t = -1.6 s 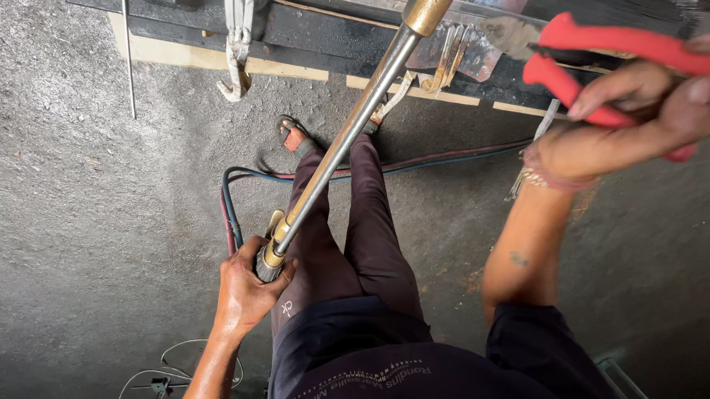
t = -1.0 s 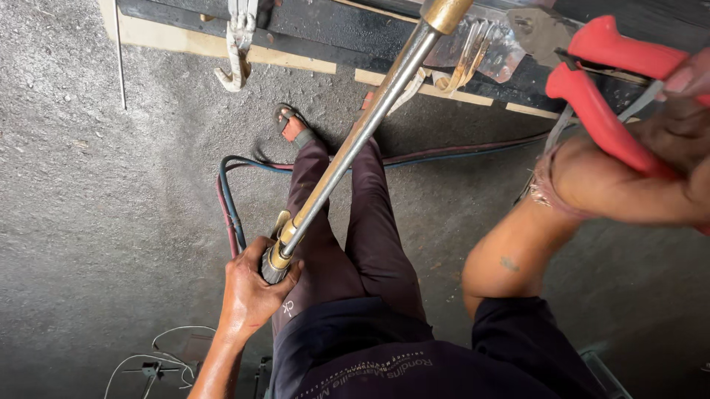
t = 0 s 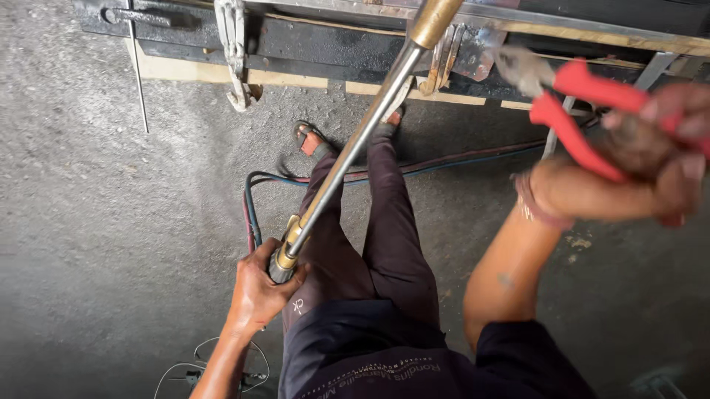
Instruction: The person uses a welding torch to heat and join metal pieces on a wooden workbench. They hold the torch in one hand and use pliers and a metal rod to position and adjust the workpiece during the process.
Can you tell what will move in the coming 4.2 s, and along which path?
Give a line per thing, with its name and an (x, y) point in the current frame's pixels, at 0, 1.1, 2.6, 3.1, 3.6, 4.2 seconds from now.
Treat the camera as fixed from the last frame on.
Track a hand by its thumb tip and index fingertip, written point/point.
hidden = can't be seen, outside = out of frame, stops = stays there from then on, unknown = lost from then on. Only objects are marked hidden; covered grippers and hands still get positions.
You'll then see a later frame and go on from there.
brass and steel welding torch: (338, 168) (324, 222) (305, 222) (309, 229) (309, 230) (302, 226)
red-handled pliers: (582, 102) (614, 148) hidden hidden hidden hidden
left hand: (307, 267)/(290, 254) (372, 301)/(351, 288) (317, 302)/(303, 295) (308, 306)/(293, 297) (317, 297)/(306, 278) (323, 282)/(303, 268)
right hand: (694, 160)/(636, 129) (692, 159)/(653, 128) unknown

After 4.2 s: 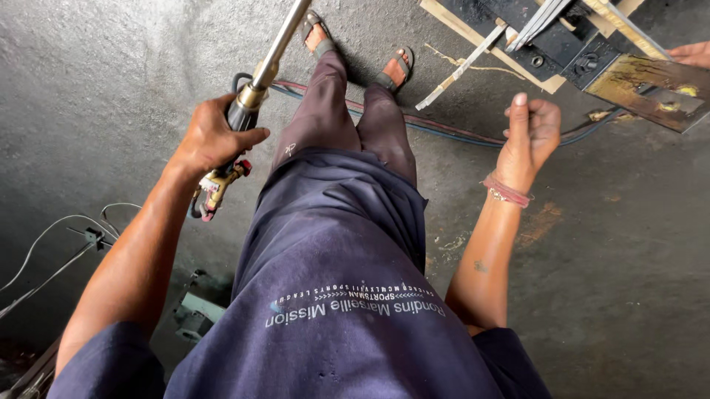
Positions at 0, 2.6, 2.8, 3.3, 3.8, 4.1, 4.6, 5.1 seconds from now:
brass and steel welding torch: (272, 61) (164, 66) (169, 64) (172, 67) (176, 67) (173, 52) (159, 37) (165, 42)
left hand: (266, 133)/(249, 114) (225, 137)/(215, 138) (229, 135)/(219, 140) (231, 137)/(218, 141) (234, 137)/(225, 129) (228, 128)/(216, 114) (219, 121)/(209, 112) (220, 120)/(211, 111)
right hand: (522, 98)/(525, 107) outside outside outside outside outside outside outside

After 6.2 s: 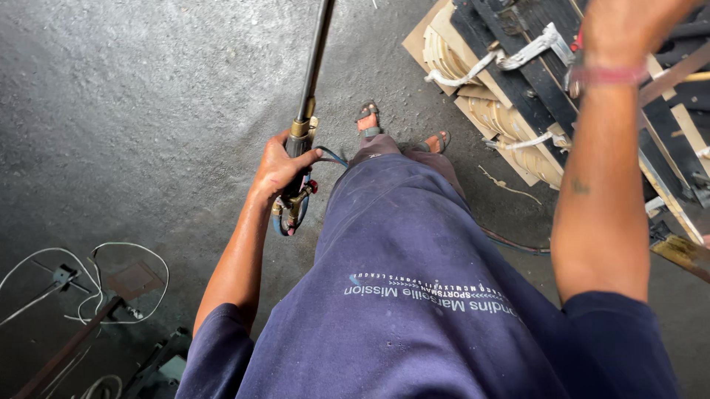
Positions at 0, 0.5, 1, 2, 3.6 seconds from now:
brass and steel welding torch: (308, 89) (308, 88) (306, 97) (287, 90) (290, 89)

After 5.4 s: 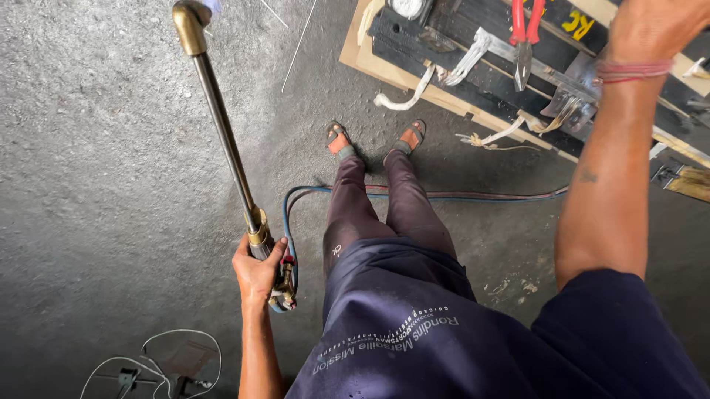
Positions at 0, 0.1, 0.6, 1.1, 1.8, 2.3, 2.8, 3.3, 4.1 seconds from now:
brass and steel welding torch: (238, 172) (241, 174) (274, 190) (277, 192) (283, 189) (284, 188) (289, 190) (301, 191) (301, 186)
thin metal filler rod: hidden hidden (571, 53) hidden hidden hidden hidden hidden (626, 50)
left hand: (285, 241)/(269, 237) (285, 243)/(269, 240) (309, 250)/(297, 237) (315, 249)/(302, 239) (316, 244)/(302, 236) (318, 243)/(303, 236) (318, 247)/(303, 236) (323, 247)/(304, 235) (322, 237)/(304, 232)
right hand: outside outside (593, 56)/(572, 59) (562, 52)/(559, 74) (572, 29)/(564, 48) (574, 22)/(577, 33) unknown

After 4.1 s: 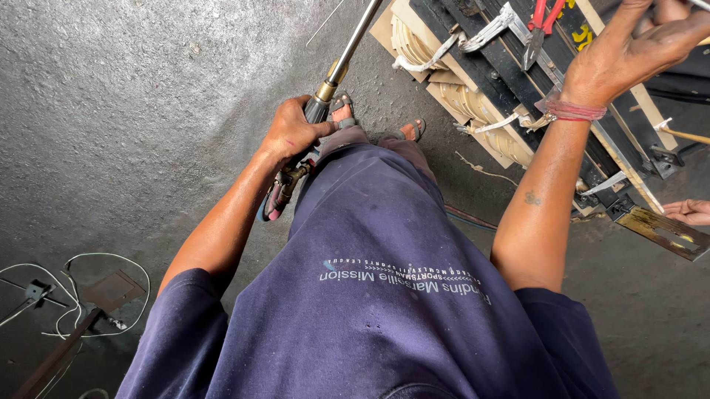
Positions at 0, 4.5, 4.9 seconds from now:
brass and steel welding torch: (339, 67) (306, 91) (313, 88)
left hand: (335, 128)/(318, 120) (309, 150)/(292, 142) (312, 149)/(296, 137)
right hand: outside (631, 40)/(631, 52) (683, 127)/(668, 132)

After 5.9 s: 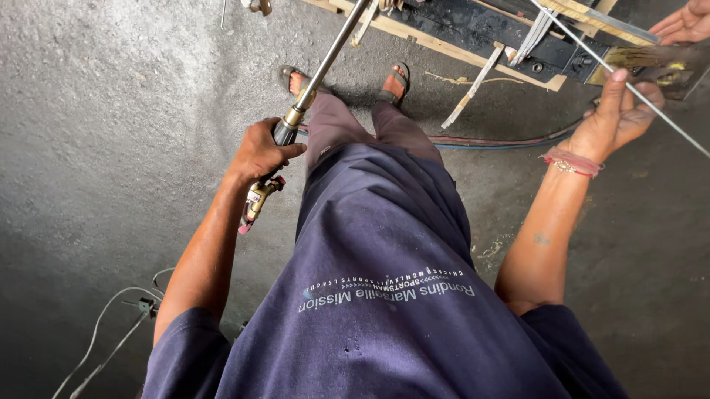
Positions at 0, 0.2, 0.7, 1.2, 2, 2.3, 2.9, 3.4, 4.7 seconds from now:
thin metal filler rod: (616, 73) (606, 59) (602, 31) (600, 21) (597, 11) stops
right hand: (623, 74)/(639, 86) (606, 57)/(627, 64) (587, 22)/(610, 24) (579, 11)/(601, 13) outside/(603, 2) (581, 2)/(606, 2) (583, 5)/(603, 6) (585, 7)/(607, 5) (583, 4)/outside

